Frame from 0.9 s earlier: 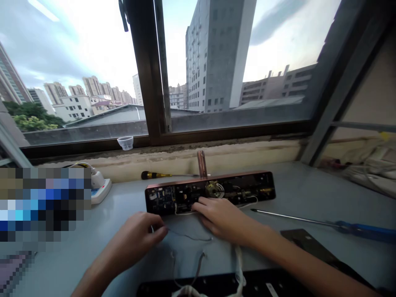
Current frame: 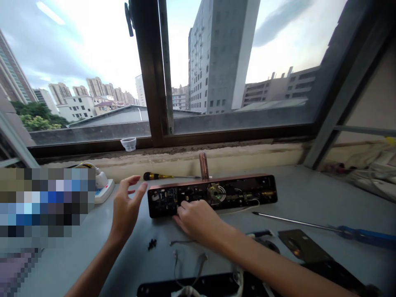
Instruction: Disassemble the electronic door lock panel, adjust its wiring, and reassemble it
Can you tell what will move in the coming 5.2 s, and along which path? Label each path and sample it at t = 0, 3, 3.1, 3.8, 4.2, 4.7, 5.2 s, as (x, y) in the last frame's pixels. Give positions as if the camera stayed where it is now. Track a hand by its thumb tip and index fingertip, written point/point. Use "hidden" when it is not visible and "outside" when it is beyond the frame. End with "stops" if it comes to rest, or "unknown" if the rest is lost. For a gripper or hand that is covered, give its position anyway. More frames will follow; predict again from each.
long thin white wire: (228, 213) hidden hidden (211, 208) (212, 207) (211, 211) (212, 208)
left hand: (146, 183)/(143, 179) (162, 201)/(162, 189) (162, 200)/(162, 189) (162, 199)/(161, 189) stops

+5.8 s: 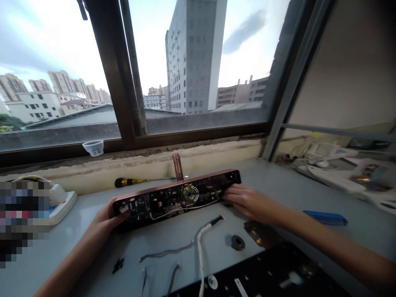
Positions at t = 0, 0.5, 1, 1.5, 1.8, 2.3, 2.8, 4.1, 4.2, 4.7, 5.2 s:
thin dark wire with white connectors: (167, 252) (167, 252) (167, 252) (167, 252) (167, 252) (167, 252) (147, 257) (170, 218) (172, 225) (201, 193) (206, 210)
long thin white wire: (187, 208) (188, 209) (165, 217) (166, 218) (165, 218) (177, 215) stops
left hand: (132, 208)/(132, 197) (132, 208)/(132, 198) (132, 210)/(132, 199) (132, 210)/(133, 198) (132, 210)/(133, 197) (131, 210)/(132, 198) (133, 211)/(133, 198) (153, 234)/(160, 232) (154, 236)/(162, 236) (125, 212)/(128, 210) (128, 203)/(133, 196)
right hand: (232, 201)/(223, 204) (206, 217)/(202, 219) (177, 216)/(177, 219) (178, 223)/(176, 225) (178, 224)/(176, 225) (184, 248)/(184, 259) (149, 257)/(153, 260) (183, 226)/(184, 230) (184, 225)/(186, 228) (187, 212)/(187, 216) (182, 209)/(182, 212)

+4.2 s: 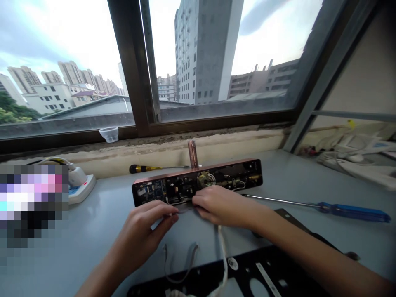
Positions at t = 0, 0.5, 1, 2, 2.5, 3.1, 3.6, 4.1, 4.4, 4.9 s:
thin dark wire with white connectors: (186, 210) (216, 181) (220, 198) (215, 211) (211, 210) (214, 207) (214, 208) (214, 205) stops
left hand: (174, 217)/(180, 217) (145, 193)/(147, 192) (145, 186)/(148, 181) (146, 188)/(148, 184) stops
right hand: (200, 210)/(201, 213) (203, 198)/(203, 202) (198, 195)/(196, 198) (196, 195)/(198, 200) (197, 194)/(196, 198) (197, 195)/(197, 201) (196, 195)/(201, 202) (197, 194)/(198, 199) stops

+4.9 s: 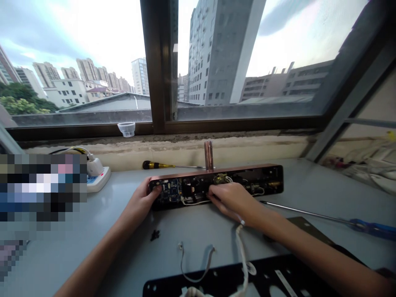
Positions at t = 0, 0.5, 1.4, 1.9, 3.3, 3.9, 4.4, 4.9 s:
thin dark wire with white connectors: (226, 207) (233, 211) (235, 212) (224, 203) (229, 204) (222, 201) (219, 199) (210, 207)
right hand: (212, 194)/(214, 199) (213, 196)/(216, 202) (212, 196)/(215, 202) (211, 195)/(217, 203) (213, 197)/(216, 203) (213, 196)/(214, 202) (212, 193)/(211, 201) (205, 206)/(203, 213)

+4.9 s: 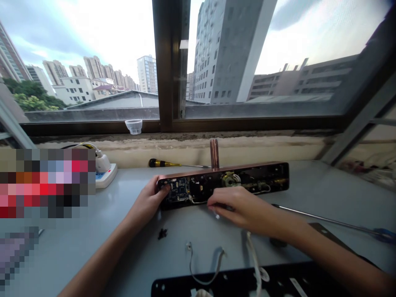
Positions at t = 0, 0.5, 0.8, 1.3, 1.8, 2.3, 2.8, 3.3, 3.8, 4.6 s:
thin dark wire with white connectors: (218, 207) (196, 206) hidden hidden hidden hidden hidden hidden hidden hidden
right hand: (213, 206)/(210, 213) (192, 206)/(194, 212) (188, 203)/(190, 209) (186, 201)/(187, 206) (187, 199)/(187, 206) (190, 201)/(187, 206) (189, 199)/(187, 207) stops

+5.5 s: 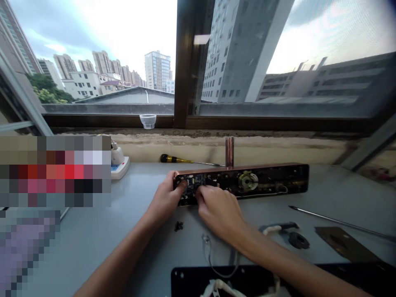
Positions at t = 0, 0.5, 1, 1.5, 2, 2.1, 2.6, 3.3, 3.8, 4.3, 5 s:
copper-edged black door lock panel: (241, 182) (241, 183) (241, 183) (241, 183) (241, 182) (243, 182) (243, 183) (241, 182) (250, 179) stops
short gray ribbon cable: (225, 276) (225, 276) (225, 276) (225, 276) (225, 276) (225, 276) (225, 276) (228, 263) (226, 240) (215, 225) (212, 226)
left hand: (185, 181)/(186, 177) (185, 182)/(185, 178) (184, 182)/(185, 177) (184, 182)/(185, 176) (184, 182)/(185, 176) (184, 181)/(185, 176) (185, 181)/(185, 176) (185, 180)/(184, 176) (195, 182)/(194, 176) (209, 197)/(212, 204) (215, 196)/(213, 198)
right hand: (203, 194)/(200, 202) (203, 195)/(199, 202) (203, 195)/(200, 202) (203, 196)/(199, 200) (202, 196)/(199, 200) (202, 196)/(202, 201) (206, 200)/(199, 201) (217, 244)/(218, 253) (214, 211)/(216, 216) (220, 211)/(214, 202) (231, 217)/(218, 215)

